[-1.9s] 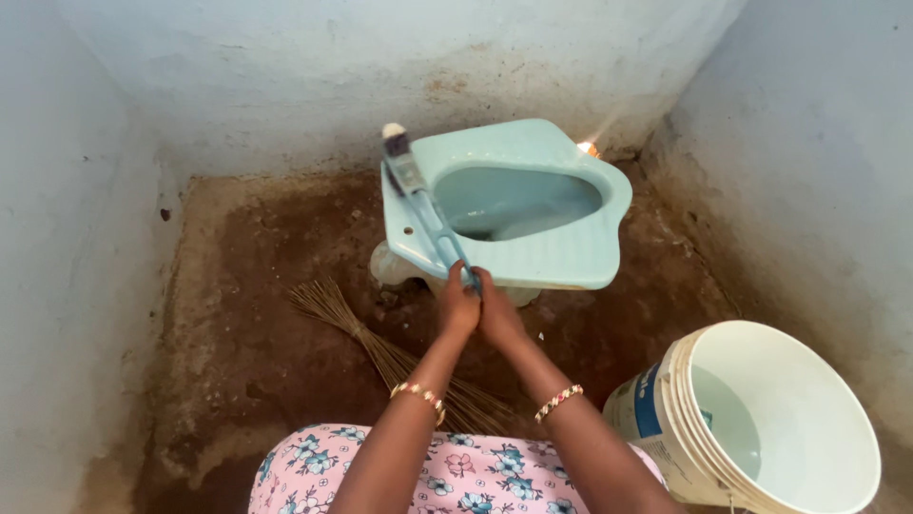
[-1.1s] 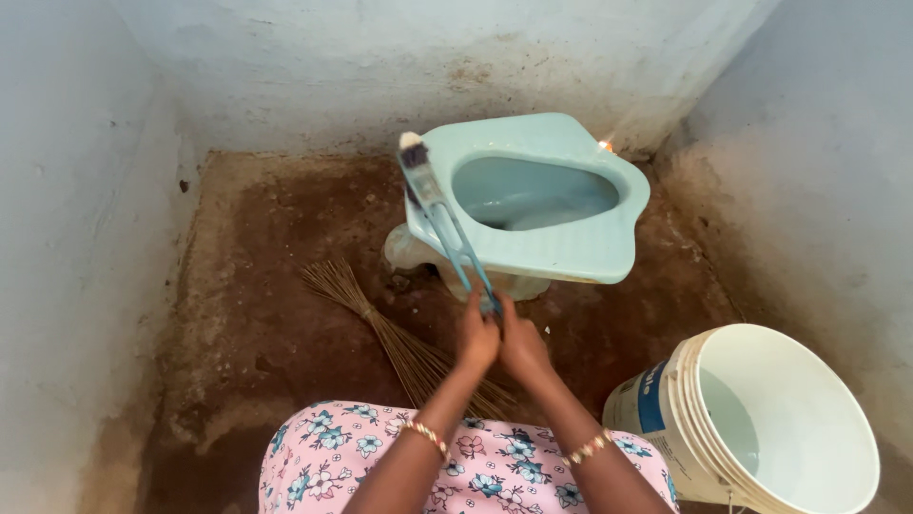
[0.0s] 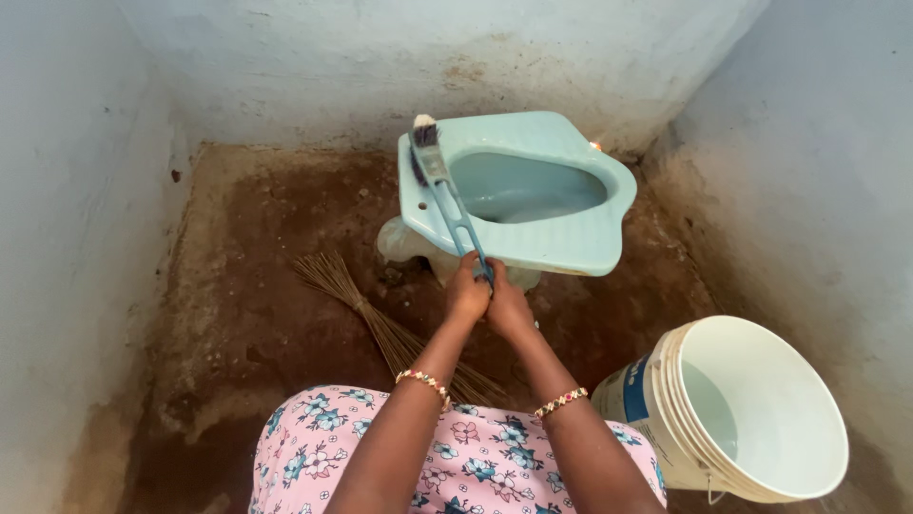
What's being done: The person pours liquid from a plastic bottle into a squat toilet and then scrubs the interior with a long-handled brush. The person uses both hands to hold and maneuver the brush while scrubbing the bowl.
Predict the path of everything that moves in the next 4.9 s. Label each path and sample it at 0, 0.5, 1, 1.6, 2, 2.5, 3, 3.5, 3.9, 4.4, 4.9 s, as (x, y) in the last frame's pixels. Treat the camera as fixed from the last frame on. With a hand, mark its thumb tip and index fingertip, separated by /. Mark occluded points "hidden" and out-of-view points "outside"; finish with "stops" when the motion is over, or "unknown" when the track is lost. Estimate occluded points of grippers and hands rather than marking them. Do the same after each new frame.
blue long-handled toilet brush: (451, 204) (457, 231) (508, 262) (501, 260) (539, 263) (594, 277) (549, 253) (558, 225) (540, 231) (600, 203) (534, 154)
left hand: (484, 276)/(477, 251) (493, 313)/(487, 285) (539, 352)/(532, 320) (538, 356)/(532, 327) (562, 360)/(558, 331) (612, 368)/(610, 337) (574, 345)/(569, 316) (571, 305)/(566, 282) (560, 312)/(556, 286) (595, 269)/(594, 247) (544, 212)/(541, 197)
right hand: (479, 299)/(489, 260) (495, 330)/(500, 295) (541, 366)/(549, 329) (543, 378)/(552, 336) (562, 380)/(575, 342) (608, 387)/(627, 348) (575, 364)/(586, 327) (567, 326)/(582, 294) (563, 326)/(573, 295) (584, 277)/(602, 258) (526, 242)/(552, 206)

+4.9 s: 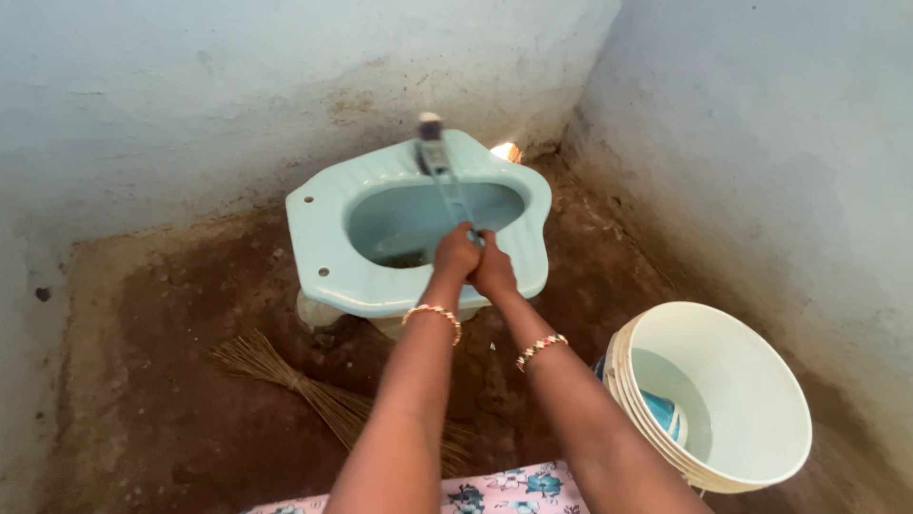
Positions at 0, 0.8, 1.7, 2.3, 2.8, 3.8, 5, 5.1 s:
blue long-handled toilet brush: (449, 184) (411, 168) (449, 166) (483, 169) (459, 173) (540, 202) (549, 227) (552, 221)
left hand: (474, 240)/(469, 223) (445, 208)/(439, 196) (473, 215)/(466, 198) (505, 221)/(496, 203) (477, 227)/(475, 207) (549, 265)/(546, 245) (567, 301)/(559, 279) (571, 291)/(561, 272)
right hand: (463, 276)/(480, 233) (433, 250)/(449, 204) (459, 243)/(480, 204) (485, 246)/(507, 212) (471, 246)/(486, 218) (541, 276)/(554, 258) (563, 314)/(569, 292) (567, 302)/(573, 283)

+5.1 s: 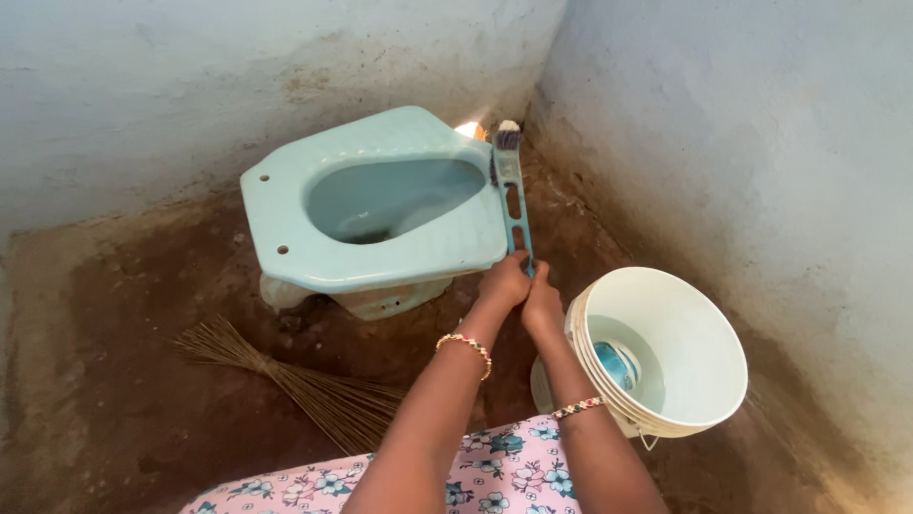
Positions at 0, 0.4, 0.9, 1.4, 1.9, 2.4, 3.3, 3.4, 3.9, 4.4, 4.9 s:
blue long-handled toilet brush: (514, 201) (496, 243) (454, 245) (468, 253) (387, 266) (371, 262) (338, 241) (354, 247) (321, 223) (307, 244) (324, 249)
left hand: (533, 271)/(525, 252) (513, 329)/(512, 303) (478, 330)/(475, 305) (492, 335)/(491, 309) (427, 343)/(425, 316) (409, 349)/(408, 319) (385, 310)/(381, 288) (400, 319)/(398, 298) (371, 288)/(364, 265) (371, 328)/(364, 298) (383, 343)/(375, 311)
right hand: (529, 281)/(536, 263) (518, 341)/(524, 316) (478, 343)/(485, 317) (495, 350)/(502, 320) (435, 359)/(436, 324) (414, 357)/(417, 327) (391, 330)/(396, 296) (404, 337)/(409, 306) (375, 314)/(380, 274) (379, 334)/(380, 306) (393, 354)/(396, 317)

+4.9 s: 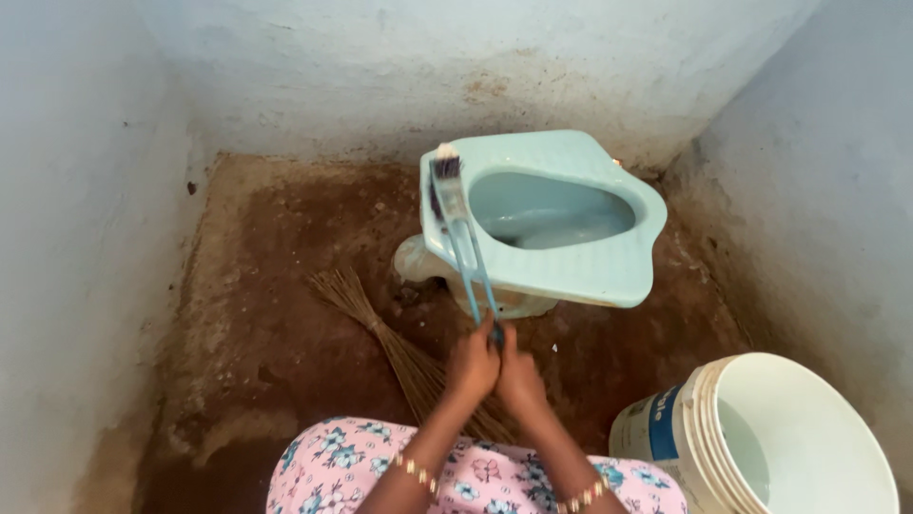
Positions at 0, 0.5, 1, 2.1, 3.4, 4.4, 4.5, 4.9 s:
blue long-handled toilet brush: (464, 243) (469, 215) (487, 205) (540, 200) (521, 239) (485, 274) stops
left hand: (494, 343)/(492, 311) (493, 288)/(487, 264) (507, 270)/(502, 254) (552, 263)/(545, 238) (533, 307)/(529, 285) (504, 343)/(500, 336) (504, 326)/(497, 324) (501, 345)/(499, 329)
right hand: (495, 357)/(505, 323) (486, 305)/(496, 281) (496, 292)/(510, 263) (535, 275)/(553, 250) (527, 329)/(542, 301) (504, 345)/(497, 334) (495, 336)/(496, 322) (489, 358)/(498, 336)

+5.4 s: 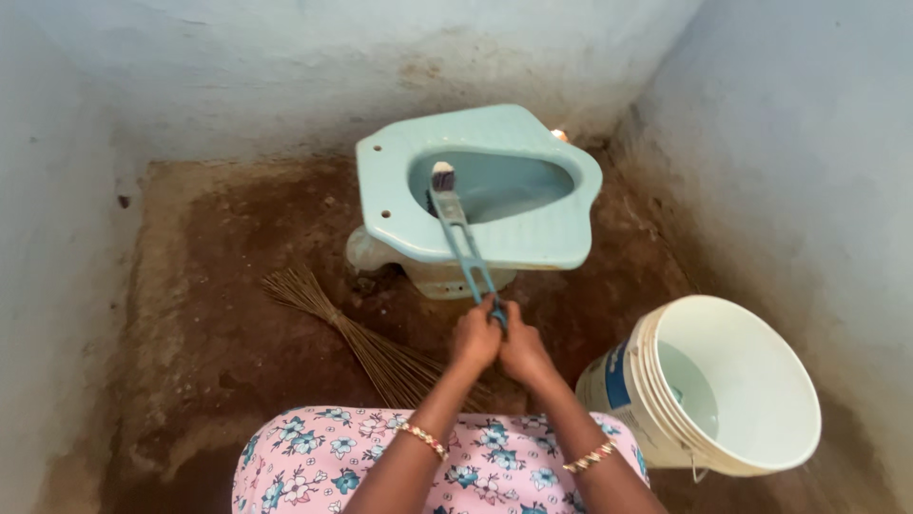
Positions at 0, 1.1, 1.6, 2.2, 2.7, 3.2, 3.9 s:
blue long-handled toilet brush: (462, 243) (519, 240) (572, 231) (583, 224) (560, 227) (492, 203) (462, 203)
left hand: (496, 317)/(494, 295) (547, 317)/(546, 292) (599, 298)/(595, 277) (605, 291)/(602, 269) (566, 295)/(568, 277) (515, 273)/(510, 251) (488, 270)/(484, 252)
right hand: (500, 335)/(504, 306) (555, 332)/(558, 301) (603, 308)/(608, 282) (610, 306)/(615, 279) (564, 307)/(576, 286) (511, 291)/(520, 262) (485, 291)/(492, 262)

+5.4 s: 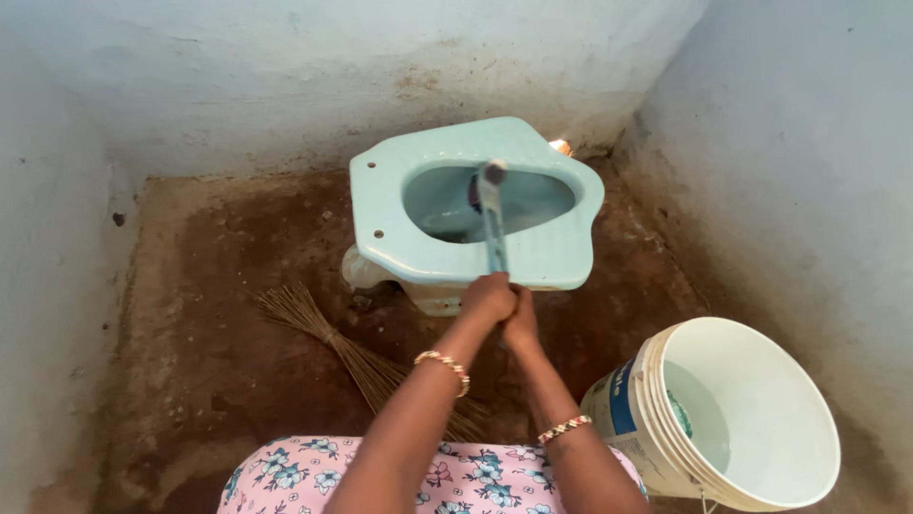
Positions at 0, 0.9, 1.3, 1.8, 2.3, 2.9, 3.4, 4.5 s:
blue long-handled toilet brush: (494, 238) (458, 224) (443, 234) (431, 251) (433, 246) (492, 238) (505, 248) (494, 256)
left hand: (511, 290)/(505, 283) (483, 288)/(482, 276) (463, 294)/(456, 278) (448, 311)/(442, 303) (441, 305)/(437, 298) (489, 294)/(485, 289) (503, 314)/(501, 299) (512, 329)/(515, 309)
right hand: (501, 295)/(509, 280) (476, 310)/(488, 281) (459, 298)/(464, 283) (440, 311)/(440, 302) (446, 303)/(435, 298) (491, 290)/(469, 284) (491, 320)/(506, 305) (513, 345)/(522, 320)

